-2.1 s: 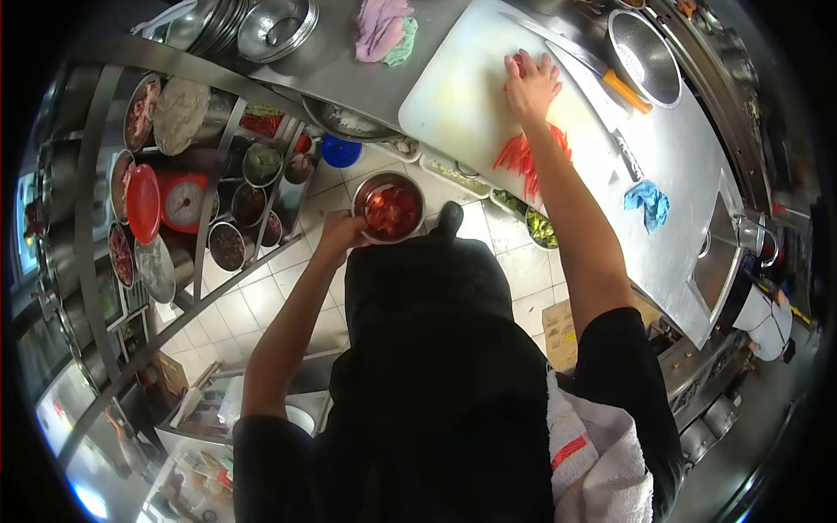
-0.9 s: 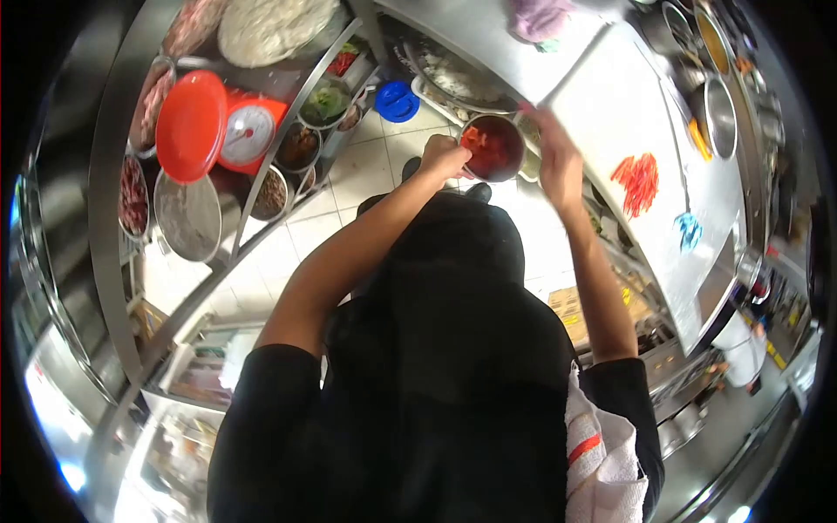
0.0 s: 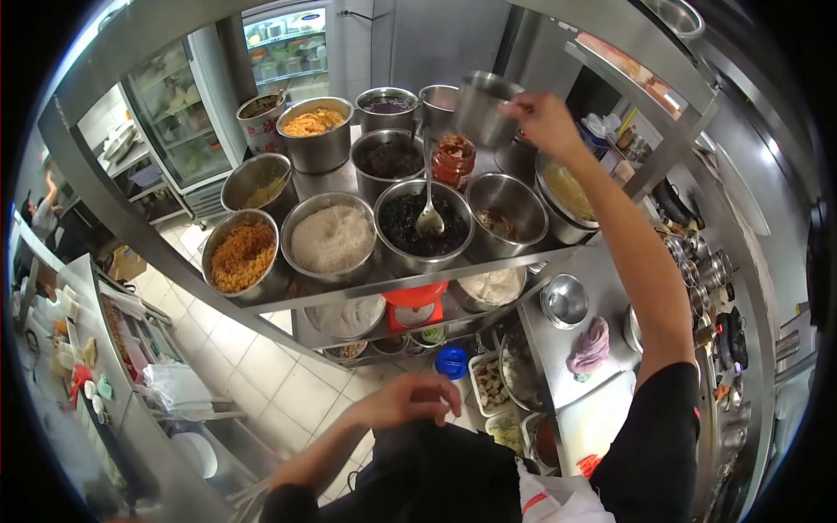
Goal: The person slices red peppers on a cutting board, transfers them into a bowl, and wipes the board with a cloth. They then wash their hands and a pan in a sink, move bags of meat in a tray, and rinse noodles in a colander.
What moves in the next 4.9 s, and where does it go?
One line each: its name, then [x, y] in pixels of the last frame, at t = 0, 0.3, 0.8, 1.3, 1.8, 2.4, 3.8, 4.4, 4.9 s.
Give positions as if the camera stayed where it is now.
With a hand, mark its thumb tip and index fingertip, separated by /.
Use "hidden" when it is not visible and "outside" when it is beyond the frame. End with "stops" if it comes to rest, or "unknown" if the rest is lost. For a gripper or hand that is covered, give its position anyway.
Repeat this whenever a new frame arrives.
steel pot of red pepper pieces: [487, 109] [479, 149] stops
steel bowl of diced red pepper: [518, 160] [518, 160] [534, 115] [595, 412] [611, 407] stops
small bunch of red pepper strips: hidden hidden hidden hidden hidden [616, 475] [536, 133] hidden hidden
left hand: [445, 412]/[457, 405] [410, 400]/[418, 394] [468, 399]/[475, 393] [511, 428]/[509, 431] [554, 456]/[559, 458] [471, 447]/[476, 448] [322, 403]/[329, 404] [342, 383]/[349, 382] [360, 395]/[363, 398]
right hand: [505, 110]/[515, 111] [543, 102]/[534, 89] [584, 110]/[585, 90] [606, 433]/[611, 429] [603, 480]/[614, 471] [618, 474]/[620, 472] [547, 132]/[548, 126] [557, 108]/[557, 105] [589, 305]/[591, 289]

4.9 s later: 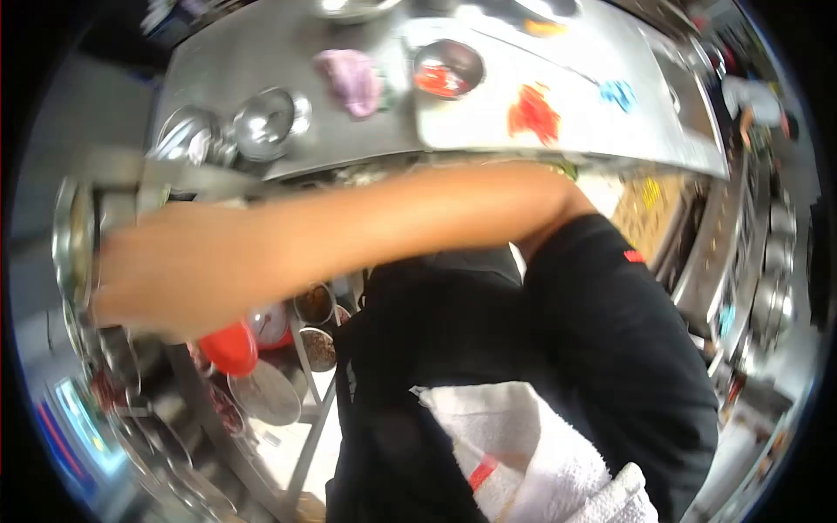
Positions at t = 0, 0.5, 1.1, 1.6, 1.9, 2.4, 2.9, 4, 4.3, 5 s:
small bunch of red pepper strips: hidden hidden [555, 70] [217, 133] hidden hidden hidden hidden hidden hidden
small bunch of red pepper strips: hidden hidden hidden hidden hidden hidden [554, 111] hidden [68, 252] hidden
left hand: [374, 346]/[377, 343] [375, 292]/[378, 289] [401, 318]/[402, 316] [390, 312]/[390, 305] [378, 341]/[374, 333] [382, 360]/[382, 352] [348, 333]/[351, 328] [389, 352]/[386, 344] [391, 355]/[388, 348] [494, 152]/[509, 139]
right hand: [165, 279]/[146, 271] [544, 108]/[537, 85] [557, 70]/[554, 72] [212, 139]/[203, 127] unknown

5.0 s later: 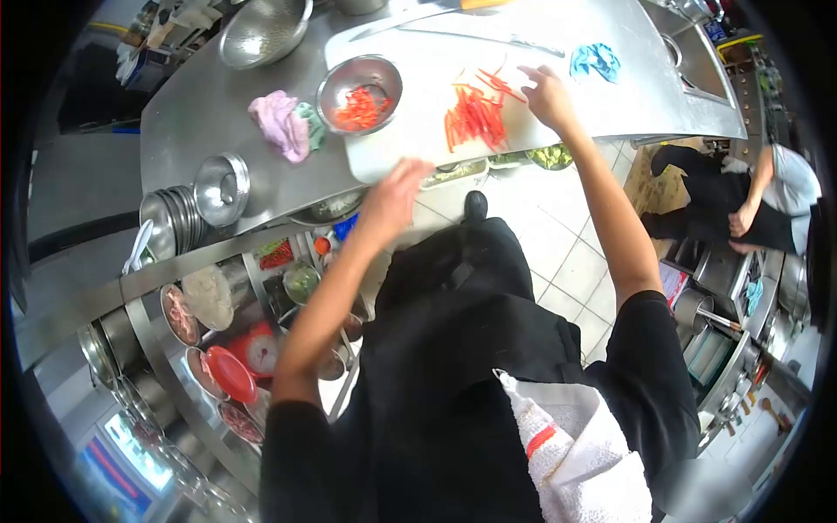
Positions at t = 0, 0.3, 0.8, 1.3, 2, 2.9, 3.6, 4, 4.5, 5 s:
yellow-handled knife: [434, 12] [434, 12] [434, 12] [434, 12] [434, 12] [434, 12] [434, 4] [504, 56] [532, 98] [518, 91]
pile of cut red pepper: [476, 115] [477, 119] [470, 109] [471, 99] [475, 97] [468, 95] [440, 90] [461, 95] [447, 102] [446, 102]
left hand: [415, 187]/[430, 167] [463, 133]/[478, 94] [460, 127]/[463, 74] [465, 115]/[449, 67] [477, 122]/[469, 73] [467, 97]/[462, 61] [475, 105]/[476, 76] [468, 116]/[455, 81] [476, 105]/[479, 80] [475, 91]/[472, 79]
right hand: [525, 88]/[516, 75] [504, 72]/[504, 68] [475, 126]/[494, 94] [498, 91]/[480, 66] [512, 97]/[503, 88] [522, 46]/[507, 28] [488, 23]/[482, 5] [558, 107]/[559, 103] [555, 152]/[562, 147] [555, 142]/[557, 137]

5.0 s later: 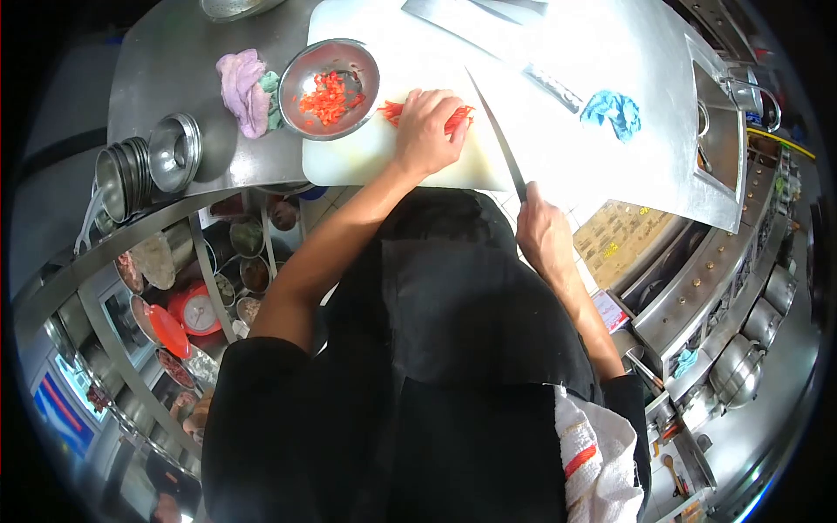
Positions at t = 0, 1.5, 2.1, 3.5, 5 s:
yellow-handled knife: [505, 150] [479, 149] [469, 131] [455, 129] [465, 125]
pile of cut red pepper: [425, 116] [417, 115] [416, 117] [429, 117] [445, 126]
left hand: [460, 119]/[461, 104] [451, 118]/[459, 109] [448, 114]/[453, 106] [417, 102]/[423, 94] [441, 131]/[436, 122]
right hand: [526, 204]/[531, 199] [499, 200]/[503, 192] [492, 175]/[493, 159] [483, 179]/[492, 171] [482, 146]/[482, 135]

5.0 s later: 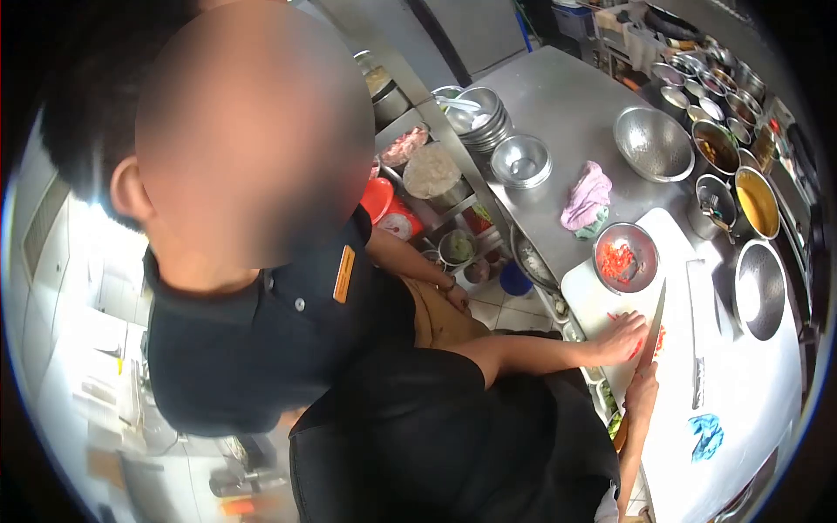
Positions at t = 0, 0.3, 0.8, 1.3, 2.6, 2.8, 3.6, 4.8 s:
yellow-handled knife: [649, 353] [647, 355] [643, 351] [649, 344] [644, 338] [634, 360] [634, 354] [635, 333]
left hand: [637, 343]/[641, 336] [635, 348]/[643, 332] [633, 330]/[637, 328] [634, 329]/[637, 327] [636, 332]/[637, 332] [635, 331]/[639, 328] [632, 326]/[637, 324] [626, 328]/[629, 325]
right hand: [639, 375]/[644, 370] [640, 378]/[649, 373] [630, 386]/[638, 381] [636, 378]/[647, 374] [637, 364]/[641, 360] [621, 399]/[631, 387] [625, 377]/[633, 374] [623, 358]/[632, 351]

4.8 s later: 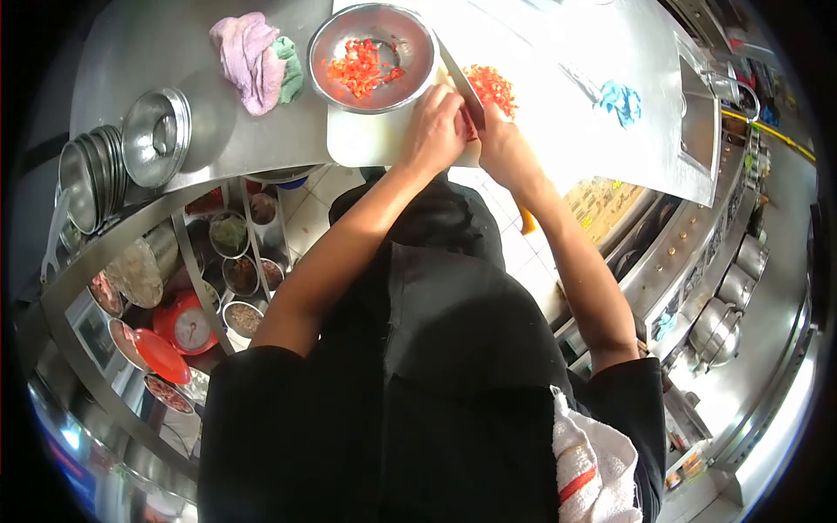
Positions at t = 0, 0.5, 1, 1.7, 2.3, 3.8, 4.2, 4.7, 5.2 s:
yellow-handled knife: [472, 105] [478, 121] [480, 140] [460, 117] [458, 145] [447, 123] [438, 136] [501, 118] [537, 140]
pile of cut red pepper: [487, 94] [483, 96] [482, 95] [480, 93] [476, 96] [474, 97] [474, 97] [477, 99] [511, 105]
left hand: [458, 113]/[460, 108] [447, 116]/[455, 112] [445, 115]/[450, 111] [443, 123]/[450, 118] [431, 121]/[438, 116] [425, 121]/[424, 117] [416, 121]/[428, 109] [447, 128]/[467, 107] [473, 125]/[524, 92]
right hand: [490, 141]/[490, 124] [492, 153]/[496, 137] [488, 174]/[495, 154] [471, 150]/[475, 134] [470, 187]/[471, 165] [451, 153]/[455, 139] [439, 163]/[447, 149] [494, 144]/[507, 135] [555, 183]/[571, 171]

